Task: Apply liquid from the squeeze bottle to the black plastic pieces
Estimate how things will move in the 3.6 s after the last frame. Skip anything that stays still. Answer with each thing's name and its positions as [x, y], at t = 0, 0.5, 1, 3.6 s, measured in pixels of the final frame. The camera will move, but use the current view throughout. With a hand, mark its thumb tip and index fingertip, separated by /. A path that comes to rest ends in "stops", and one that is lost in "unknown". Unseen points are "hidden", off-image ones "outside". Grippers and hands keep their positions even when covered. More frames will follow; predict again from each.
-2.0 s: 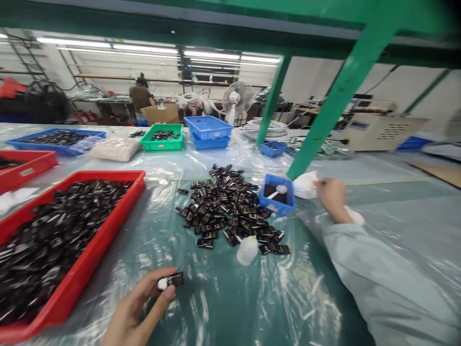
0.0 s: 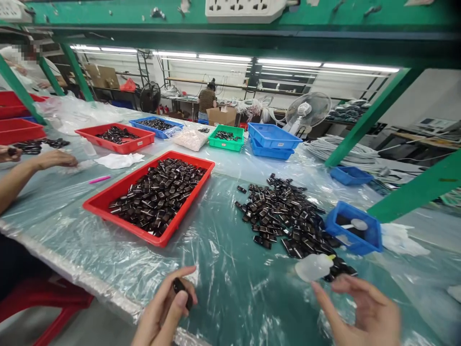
translucent squeeze bottle with yellow nozzle: [313, 267] [275, 241] [277, 239] [290, 243]
tied white cloth pouch: [456, 291] [456, 291] [456, 291] [264, 213]
black plastic toy car shell: [182, 292] [250, 245] [251, 252] [251, 262]
left hand: [182, 280]/[192, 266] [262, 245]/[264, 242] [257, 259]/[262, 251] [257, 267]/[256, 260]
right hand: [312, 278]/[333, 276] [286, 250]/[310, 235] [273, 234]/[280, 227] [274, 198]/[273, 201]

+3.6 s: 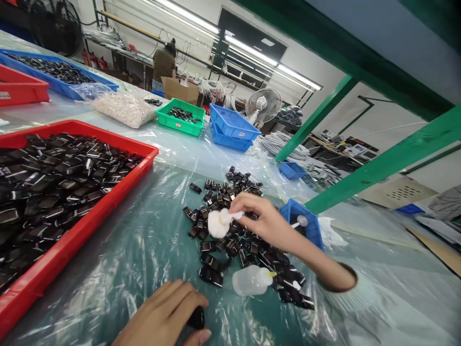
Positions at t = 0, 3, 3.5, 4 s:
tied white cloth pouch: [220, 223] [205, 193] [266, 192] [356, 270]
right hand: [236, 209]/[234, 213] [215, 194]/[216, 193] [294, 193]/[293, 192] [398, 293]/[408, 294]

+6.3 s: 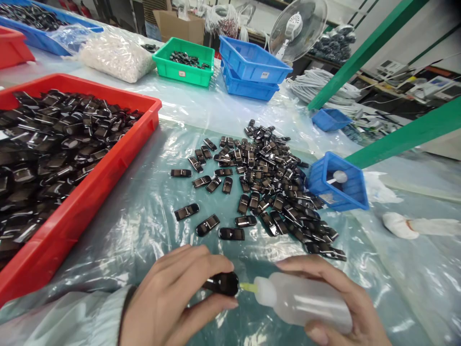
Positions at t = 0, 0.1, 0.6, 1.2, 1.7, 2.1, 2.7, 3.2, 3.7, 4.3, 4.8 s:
translucent squeeze bottle with yellow nozzle: hidden [303, 297] [308, 298] [308, 297] [308, 298] [309, 298] [321, 290] [318, 289] [323, 286] [248, 200] [222, 198]
black plastic toy car shell: [223, 284] [223, 284] [224, 293] [223, 294] [223, 296] [222, 289] [232, 286] [232, 292] [228, 283] [225, 278] [226, 285]
left hand: [234, 297]/[230, 271] [236, 298]/[230, 272] [244, 305]/[235, 280] [245, 307]/[233, 283] [247, 309]/[236, 286] [244, 301]/[236, 279] [230, 293]/[239, 265] [232, 305]/[237, 271] [225, 294]/[233, 263] [223, 286]/[235, 266] [233, 299]/[237, 273]

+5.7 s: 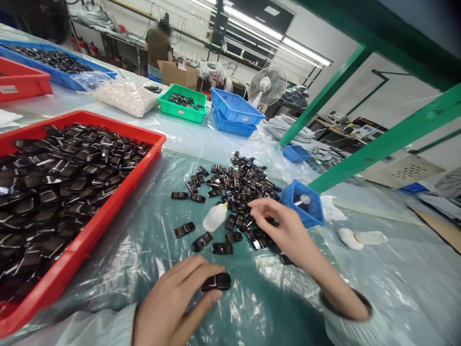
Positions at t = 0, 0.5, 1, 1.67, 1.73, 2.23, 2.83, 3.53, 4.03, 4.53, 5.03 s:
translucent squeeze bottle with yellow nozzle: [215, 217] [215, 217] [215, 217] [215, 217] [215, 217] [215, 217] [217, 213] [266, 254] [277, 274] [276, 283] [277, 288]
black plastic toy car shell: [217, 282] [218, 281] [218, 281] [225, 289] [225, 289] [229, 296] hidden hidden hidden hidden hidden
black plastic toy car shell: [184, 229] [184, 229] [184, 229] [184, 229] [184, 229] [184, 229] [187, 227] [188, 267] [201, 261] [204, 278] [212, 297]
left hand: [219, 288]/[226, 275] [218, 289]/[225, 271] [222, 290]/[226, 272] [226, 294]/[232, 276] [227, 294]/[235, 275] [230, 301]/[239, 282] [184, 233]/[184, 213] [207, 255]/[201, 268] [208, 264]/[220, 248] [219, 282]/[223, 267] [229, 305]/[231, 282]
right hand: [251, 211]/[246, 212] [242, 270]/[239, 273] [242, 263]/[238, 266] [239, 296]/[241, 290] [239, 296]/[241, 288] [236, 301]/[231, 286] [210, 222]/[220, 208] [270, 250]/[257, 236] [279, 273]/[269, 254] [277, 283]/[268, 268] [282, 290]/[264, 273]

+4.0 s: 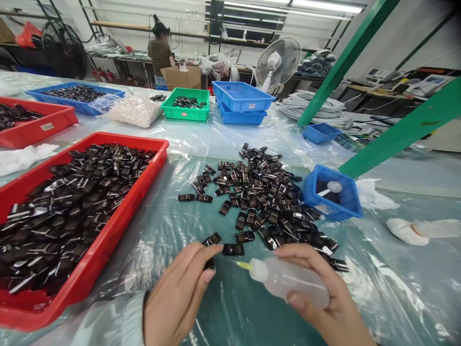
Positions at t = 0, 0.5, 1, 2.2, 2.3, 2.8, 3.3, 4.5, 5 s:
translucent squeeze bottle with yellow nozzle: [288, 281] [284, 291] [284, 297] [287, 284] [288, 285] [290, 283] [264, 246] [258, 247] [258, 247]
black plastic toy car shell: [209, 263] [210, 280] [218, 300] [220, 279] [221, 280] [221, 281] [194, 248] [216, 274] [221, 286]
left hand: [210, 268]/[223, 251] [219, 289]/[225, 272] [230, 314]/[233, 288] [212, 284]/[225, 261] [213, 286]/[226, 264] [212, 285]/[224, 265] [196, 251]/[204, 237] [211, 279]/[222, 261] [208, 286]/[223, 272]
right hand: [287, 281]/[277, 257] [281, 293]/[275, 273] [288, 302]/[272, 279] [289, 288]/[278, 270] [291, 288]/[278, 270] [288, 282]/[275, 265] [262, 252]/[260, 235] [235, 271]/[232, 276] [229, 278]/[226, 273]

